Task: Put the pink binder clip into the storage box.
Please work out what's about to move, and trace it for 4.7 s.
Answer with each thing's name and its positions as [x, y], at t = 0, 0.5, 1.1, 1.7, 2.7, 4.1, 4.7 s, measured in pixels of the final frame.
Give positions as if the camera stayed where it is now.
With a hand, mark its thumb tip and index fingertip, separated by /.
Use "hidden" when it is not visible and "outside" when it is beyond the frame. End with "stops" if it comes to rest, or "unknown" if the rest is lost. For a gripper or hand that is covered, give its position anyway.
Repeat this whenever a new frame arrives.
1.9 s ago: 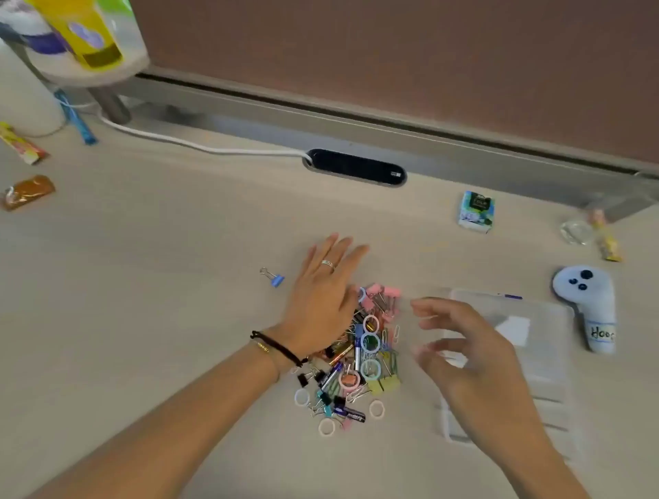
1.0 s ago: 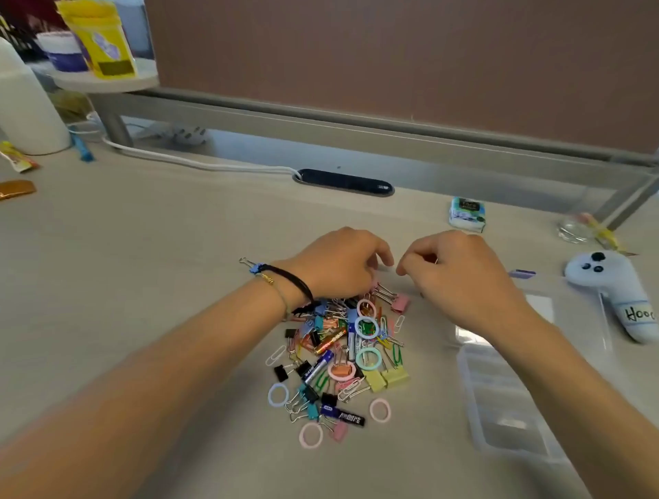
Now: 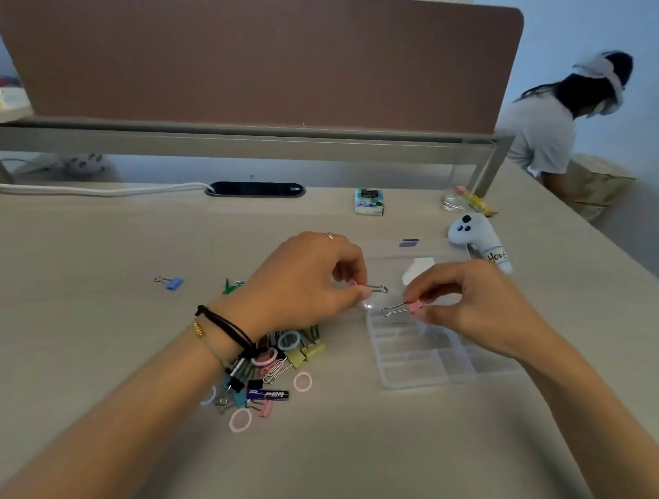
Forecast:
pink binder clip: [358, 286] [378, 314] [386, 318] [380, 318] [380, 318] [380, 318] hidden
pink binder clip: [324, 282] [324, 282] [324, 282] [324, 282] [317, 276] [416, 306] [416, 312]
pink binder clip: [273, 277] [273, 277] [273, 277] hidden [262, 277] [346, 278] [381, 309]
left hand: [369, 288]/[363, 286] [388, 318]/[381, 312] [397, 321]/[389, 316] [295, 267]/[307, 258] [269, 260]/[276, 262] [343, 287]/[351, 275] [386, 320]/[386, 301]
right hand: [413, 312]/[406, 302] [419, 318]/[412, 313] [420, 315]/[418, 321] [361, 265]/[346, 263] [313, 272]/[308, 266] [417, 315]/[415, 304] [420, 316]/[411, 306]

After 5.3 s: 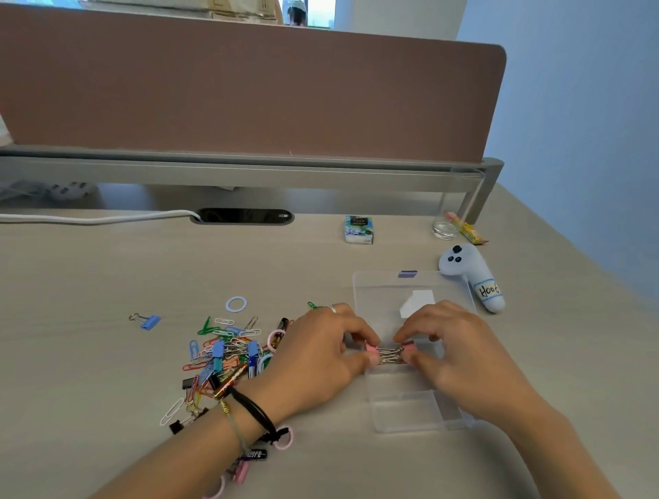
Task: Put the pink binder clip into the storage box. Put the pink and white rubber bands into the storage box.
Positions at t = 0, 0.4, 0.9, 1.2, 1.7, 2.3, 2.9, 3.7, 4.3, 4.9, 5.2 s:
pink rubber band: [243, 407] [243, 407] [243, 407] [241, 404] [245, 373] [392, 318] [427, 347] [426, 352] [426, 352] [426, 352] hidden
light blue rubber band: [270, 390] [270, 390] [270, 390] [268, 386] [275, 380] [425, 336] [427, 356] [427, 356] [427, 356] [427, 356] hidden
pink rubber band: [277, 340] [277, 340] [277, 340] [277, 340] [277, 340] [277, 340] [277, 340] [277, 340] [274, 342] [274, 342] [282, 325]
bluish white rubber band: [270, 365] [270, 365] [270, 365] [270, 365] [270, 365] [270, 365] [270, 365] [270, 365] [280, 361] [294, 340] [319, 327]
left hand: [380, 357]/[379, 341] [309, 331]/[319, 321] [220, 388]/[233, 371] [250, 417]/[252, 385] [236, 370]/[234, 374] [391, 308]/[391, 311] [423, 332]/[425, 335] [250, 310]/[262, 311] [278, 322]/[271, 323] [287, 333]/[269, 333] [288, 315]/[281, 316]
right hand: [407, 355]/[395, 344] [359, 349]/[341, 341] [255, 407]/[260, 381] [265, 398]/[268, 394] [271, 380]/[260, 370] [430, 332]/[429, 337] [448, 316]/[439, 321] [315, 344]/[300, 340] [270, 361]/[281, 353] [286, 338]/[296, 336] [311, 327]/[320, 322]

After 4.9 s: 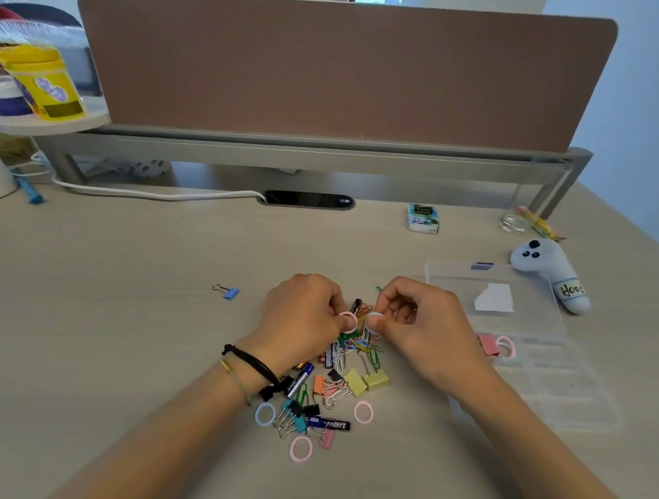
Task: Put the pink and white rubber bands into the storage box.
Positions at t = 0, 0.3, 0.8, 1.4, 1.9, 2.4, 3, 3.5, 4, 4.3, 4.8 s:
pink rubber band: [348, 322] [361, 306] [482, 318] [509, 342] [507, 349] [507, 349] [507, 349] [507, 349] [507, 349] hidden hidden
bluish white rubber band: [375, 322] [402, 311] [513, 337] [514, 345] [515, 352] hidden hidden hidden hidden hidden hidden
bluish white rubber band: [307, 283] [307, 283] [307, 283] [307, 283] [307, 283] [308, 282] [308, 281] [298, 326] [314, 356] [397, 331] [509, 340]
bluish white rubber band: [266, 414] [266, 414] [266, 414] [266, 414] [266, 414] [266, 414] [266, 414] [266, 414] [271, 401] [359, 350] [475, 349]
left hand: [362, 314]/[343, 313] [367, 297]/[360, 298] [470, 311]/[487, 308] [508, 335]/[517, 336] [497, 323]/[503, 324] [318, 291]/[327, 291] [276, 295]/[290, 295] [271, 407]/[273, 394] [281, 405]/[264, 396] [360, 346]/[359, 347] [478, 339]/[485, 342]
right hand: [366, 319]/[379, 318] [393, 310]/[405, 306] [512, 330]/[524, 333] [528, 319]/[520, 324] [523, 316]/[517, 321] [360, 297]/[353, 302] [301, 282]/[309, 277] [294, 316]/[299, 316] [309, 343]/[315, 345] [394, 322]/[401, 324] [514, 330]/[523, 339]

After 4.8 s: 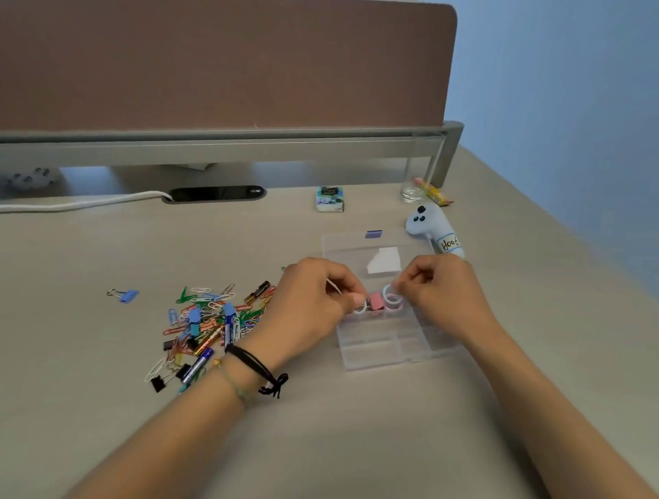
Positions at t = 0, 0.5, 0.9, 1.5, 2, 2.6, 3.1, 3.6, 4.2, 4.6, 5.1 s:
bluish white rubber band: [358, 306] [411, 336] [408, 352] [408, 352] [408, 352] [408, 352] hidden hidden hidden hidden hidden
pink rubber band: [260, 382] [260, 382] [260, 382] [260, 382] [258, 380] [256, 387] [286, 348] [405, 336] [414, 346] stops
pink rubber band: [196, 427] [196, 427] [196, 427] [196, 427] [199, 427] [205, 426] [237, 381] [360, 329] [410, 344] stops
left hand: [359, 296]/[363, 297] [408, 331]/[411, 325] [400, 335]/[400, 329] [212, 369]/[216, 365] [209, 423]/[191, 409] [219, 421]/[206, 406] [240, 387]/[220, 390] [363, 323]/[369, 321] [411, 336]/[420, 332] [357, 331]/[359, 327] [233, 329]/[249, 320]
right hand: [398, 285]/[403, 291] [412, 270]/[416, 281] [400, 279]/[401, 290] [255, 380]/[261, 373] [248, 385]/[256, 381] [245, 393]/[250, 392] [277, 356]/[281, 357] [410, 333]/[409, 341] [434, 310]/[429, 315] [381, 328]/[372, 329] [252, 360]/[272, 335]

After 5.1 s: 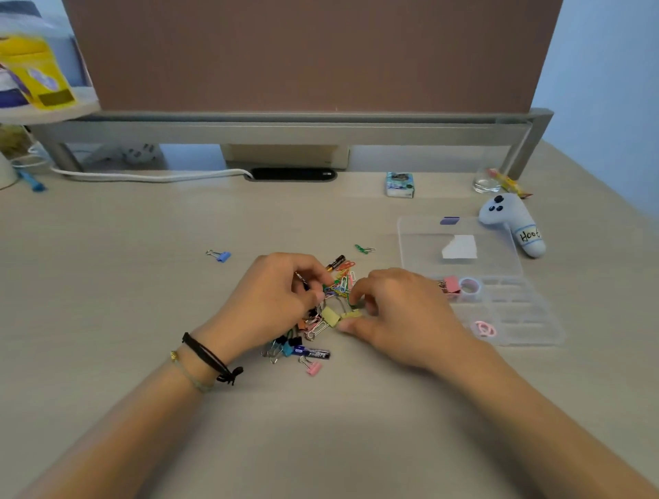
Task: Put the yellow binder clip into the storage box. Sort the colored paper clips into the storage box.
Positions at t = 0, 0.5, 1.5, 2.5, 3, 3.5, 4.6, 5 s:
yellow binder clip: [353, 315] [365, 314] [525, 275] [522, 288] stops
yellow binder clip: [331, 316] [330, 315] [434, 260] [504, 285] [500, 286] stops
bunch of colored paper clips: hidden hidden hidden hidden hidden [355, 289] [328, 280] [347, 254]
left hand: [317, 292]/[333, 285] [350, 317]/[345, 291] [437, 271]/[444, 258] [511, 290]/[503, 279] [497, 283]/[490, 276] [338, 277]/[342, 265] [309, 282]/[322, 265] [317, 276]/[327, 255]
right hand: [335, 320]/[351, 301] [360, 321]/[366, 311] [529, 277]/[530, 276] [550, 282]/[523, 270] [528, 282]/[499, 273] [381, 296]/[359, 276] [337, 276]/[330, 271] [353, 254]/[346, 249]

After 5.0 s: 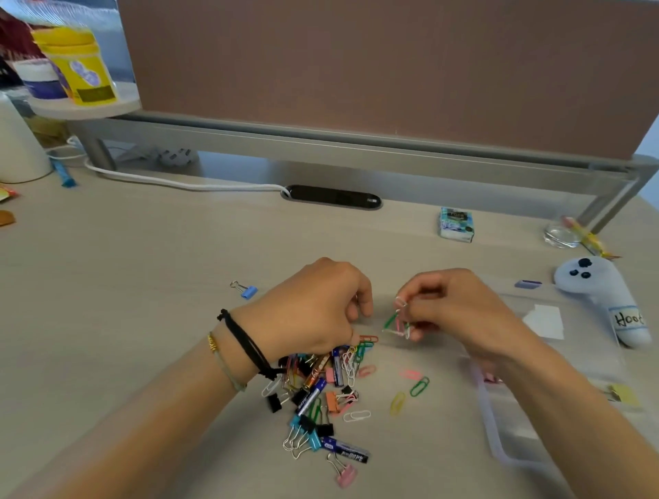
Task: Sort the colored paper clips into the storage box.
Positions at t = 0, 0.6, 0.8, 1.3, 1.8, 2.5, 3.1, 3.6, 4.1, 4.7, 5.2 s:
bunch of colored paper clips: [398, 320] [471, 299] [464, 320] [447, 310] [443, 310] hidden hidden hidden hidden [476, 358] [484, 352]
bunch of colored paper clips: hidden hidden hidden [364, 329] [336, 308] [356, 304] [378, 369] [386, 348] [324, 275] [336, 302] hidden
left hand: [357, 339]/[371, 313] [353, 335]/[378, 325] [357, 329]/[371, 330] [367, 317]/[382, 321] [338, 287]/[352, 294] [381, 328]/[375, 321] [382, 386]/[374, 352] [383, 335]/[369, 351] [342, 266]/[318, 275] [371, 267]/[354, 300] [396, 375]/[404, 348]
right hand: [403, 316]/[397, 311] [443, 260]/[449, 263] [441, 268]/[440, 267] [418, 268]/[438, 287] [409, 282]/[398, 290] [422, 328]/[409, 317] [402, 356]/[459, 385] [411, 382]/[409, 357] [453, 393]/[450, 403] [449, 349]/[459, 355] [428, 335]/[459, 383]

